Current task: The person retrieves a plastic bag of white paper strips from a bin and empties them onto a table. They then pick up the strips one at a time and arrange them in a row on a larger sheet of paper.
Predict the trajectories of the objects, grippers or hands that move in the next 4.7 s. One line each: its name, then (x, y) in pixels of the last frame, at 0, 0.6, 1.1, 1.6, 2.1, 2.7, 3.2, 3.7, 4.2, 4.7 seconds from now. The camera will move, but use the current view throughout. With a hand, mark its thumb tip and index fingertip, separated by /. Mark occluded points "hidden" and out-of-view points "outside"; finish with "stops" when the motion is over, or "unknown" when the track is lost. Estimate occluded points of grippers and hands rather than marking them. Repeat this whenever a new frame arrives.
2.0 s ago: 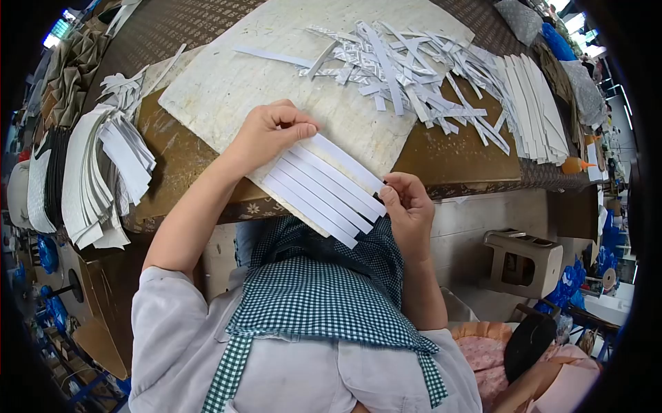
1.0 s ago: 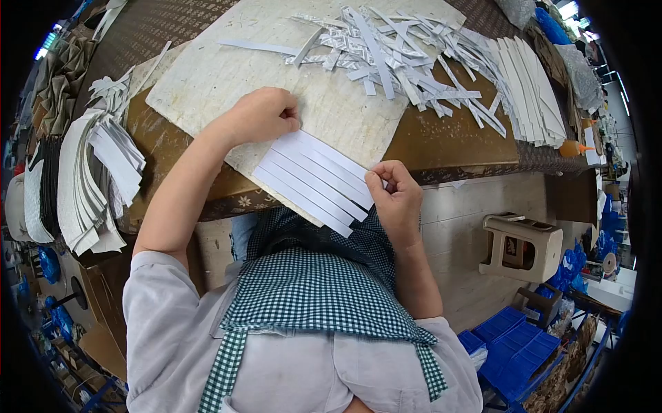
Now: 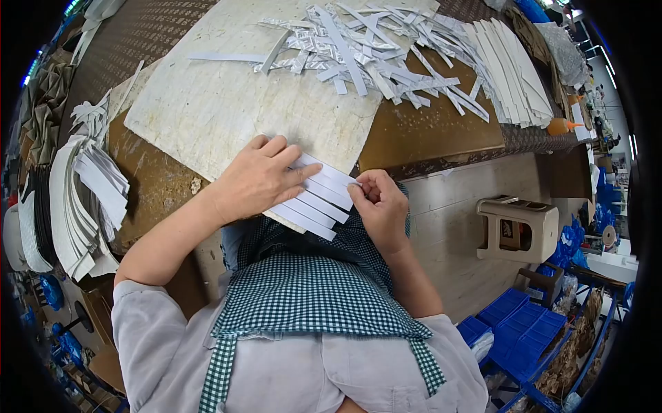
white paper strip: (322, 170) (309, 163) stops
white paper strip: (345, 51) (340, 44) (304, 122) (313, 145) (313, 148) (316, 153) (326, 158) (316, 153) stops
white paper strip: hidden hidden hidden hidden hidden hidden hidden (346, 39) (331, 112) (320, 139)
left hand: (296, 193)/(315, 167) (306, 175)/(314, 144) (269, 75)/(281, 71) (273, 124)/(269, 124) (274, 125)/(271, 123) (272, 129)/(274, 124) (288, 157)/(307, 149) (273, 98)/(284, 69) (285, 84)/(286, 85) (274, 117)/(271, 114)
right hand: (351, 188)/(359, 186) (352, 83)/(364, 82) (353, 146)/(354, 140) (363, 159)/(364, 158) (364, 161)/(363, 160) (362, 167)/(363, 166) (367, 159)/(373, 162) (368, 65)/(370, 58) (383, 140)/(381, 136) (371, 153)/(375, 156)

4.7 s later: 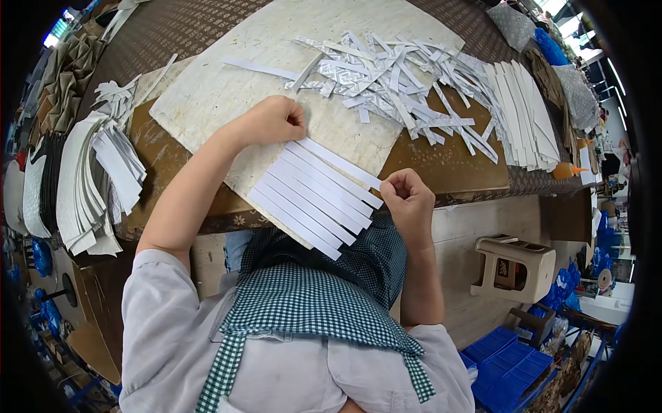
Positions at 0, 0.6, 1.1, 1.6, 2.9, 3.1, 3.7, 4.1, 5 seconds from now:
cream paper strip: hidden hidden hidden (359, 111) (346, 159) stops
white paper strip: hidden hidden hidden hidden (415, 109) (415, 109) (414, 101) (364, 125) (348, 149)
left hand: (299, 135)/(296, 132) (310, 145)/(324, 144) (310, 159)/(326, 153) (326, 92)/(330, 88) (309, 132)/(312, 129) (314, 141)/(325, 137) (316, 164)/(342, 156) (334, 88)/(336, 81) (308, 120)/(307, 120)
right hand: (385, 182)/(388, 186) (381, 189)/(386, 191) (397, 114)/(407, 109) (394, 142)/(392, 144) (380, 178)/(385, 178) (381, 176)/(386, 178) (401, 126)/(414, 135) (387, 163)/(392, 162) (386, 169)/(388, 171)

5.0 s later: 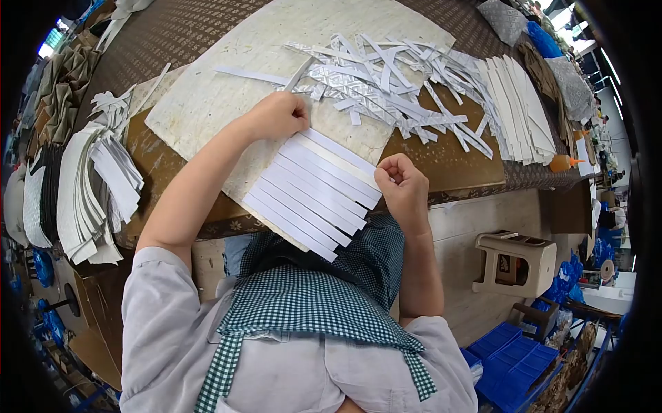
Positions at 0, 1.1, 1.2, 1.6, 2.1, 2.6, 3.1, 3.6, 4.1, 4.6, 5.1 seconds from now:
white paper strip: hidden (385, 61) (388, 65) (405, 93) (370, 138) (347, 141) (347, 146) (357, 155) (349, 147) stops
left hand: (300, 125)/(299, 124) (318, 157)/(336, 150) (312, 140)/(328, 130) (329, 111)/(336, 107) (334, 100)/(340, 99) (309, 118)/(306, 120) (310, 120)/(308, 117) (310, 153)/(329, 145) (208, 184)/(201, 161) (206, 192)/(204, 174) (207, 191)/(208, 178)
right hand: (379, 170)/(381, 171) (382, 91)/(388, 87) (396, 94)/(397, 88) (433, 134)/(433, 120) (413, 176)/(409, 162) (389, 159)/(389, 158) (382, 166)/(384, 163) (384, 162)/(389, 157) (386, 156)/(399, 140) (394, 159)/(400, 159) (416, 158)/(428, 153)

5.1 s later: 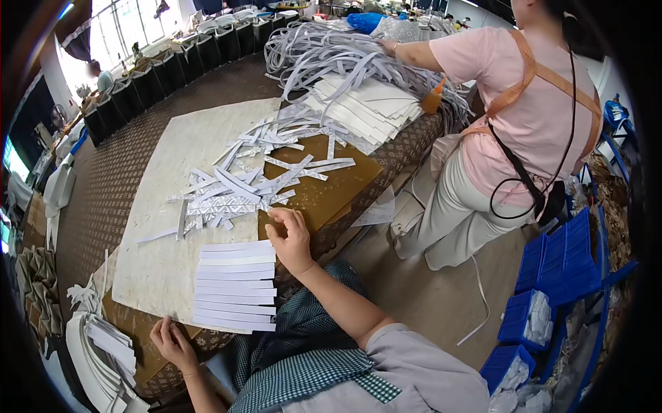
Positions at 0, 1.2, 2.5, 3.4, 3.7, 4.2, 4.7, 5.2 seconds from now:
white paper strip: hidden hidden (227, 191) (237, 238) stops
left hand: (170, 326)/(166, 316) (175, 326)/(171, 315) (184, 234)/(182, 219) (204, 238)/(203, 237) (205, 239)/(206, 237) (214, 240)/(221, 234) (212, 187)/(214, 174) (215, 209)/(217, 203)
right hand: (269, 222)/(271, 213) (271, 224)/(265, 220) (251, 206)/(254, 203) (266, 230)/(267, 230) (267, 233)/(268, 231) (262, 229)/(263, 223) (254, 178)/(255, 165) (250, 209)/(248, 202)

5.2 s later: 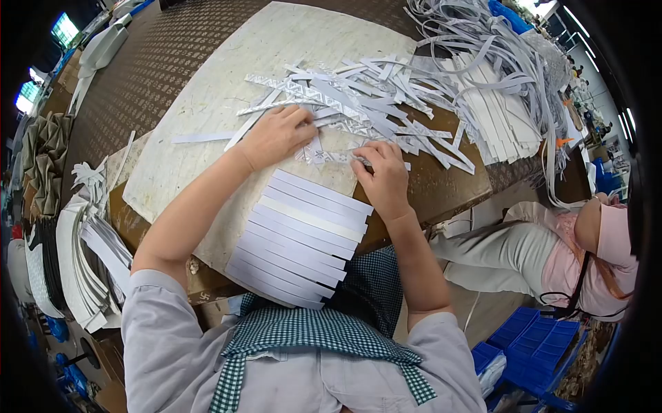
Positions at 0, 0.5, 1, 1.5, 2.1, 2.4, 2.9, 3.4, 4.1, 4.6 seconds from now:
white strip with patterned back: (341, 158) (345, 142) (330, 168) (324, 179) stops
white strip with patterned back: hidden hidden hidden hidden hidden hidden hidden hidden (365, 81) (387, 108)
left hand: (308, 140)/(313, 133) (328, 139)/(332, 138) (290, 156)/(290, 157) (278, 160)/(279, 160) (286, 175)/(289, 173) (296, 140)/(306, 133) (293, 144)/(316, 135) (311, 133)/(315, 129) (306, 144)/(314, 138) (319, 123)/(319, 117)
right hand: (355, 163)/(357, 154) (359, 159)/(367, 156) (365, 184)/(371, 176) (365, 193)/(367, 192) (354, 197)/(354, 191) (357, 197)/(357, 193) (372, 186)/(372, 184) (377, 185)/(376, 183) (392, 119)/(393, 117) (418, 142)/(415, 134)

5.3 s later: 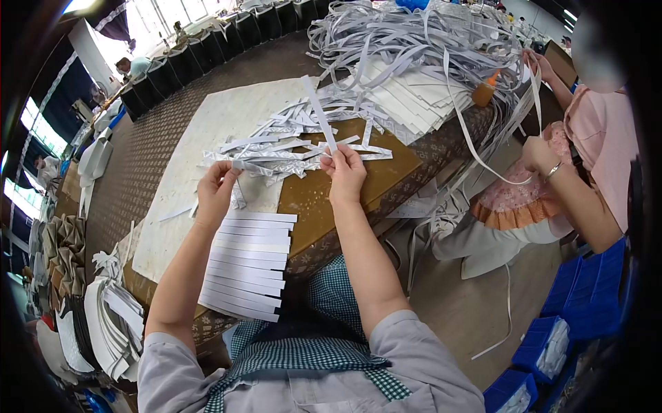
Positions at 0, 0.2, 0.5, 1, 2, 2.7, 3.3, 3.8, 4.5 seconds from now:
white strip with patterned back: (320, 114) (331, 109) (334, 113) (346, 95) (267, 158) (275, 166) (255, 168) (245, 183) (259, 208)
left hand: (234, 170)/(236, 168) (242, 175)/(243, 171) (227, 173)/(230, 168) (217, 178)/(219, 172) (227, 202)/(233, 191) (225, 203)/(227, 195) (214, 165)/(226, 168) (207, 178)/(214, 176) (229, 205)/(225, 206)
right hand: (336, 149)/(335, 145) (345, 149)/(344, 145) (348, 151)/(348, 148) (353, 152)/(357, 149) (302, 165)/(299, 163) (311, 169)/(305, 167) (302, 177)/(295, 168) (287, 191)/(287, 181) (293, 202)/(296, 202)

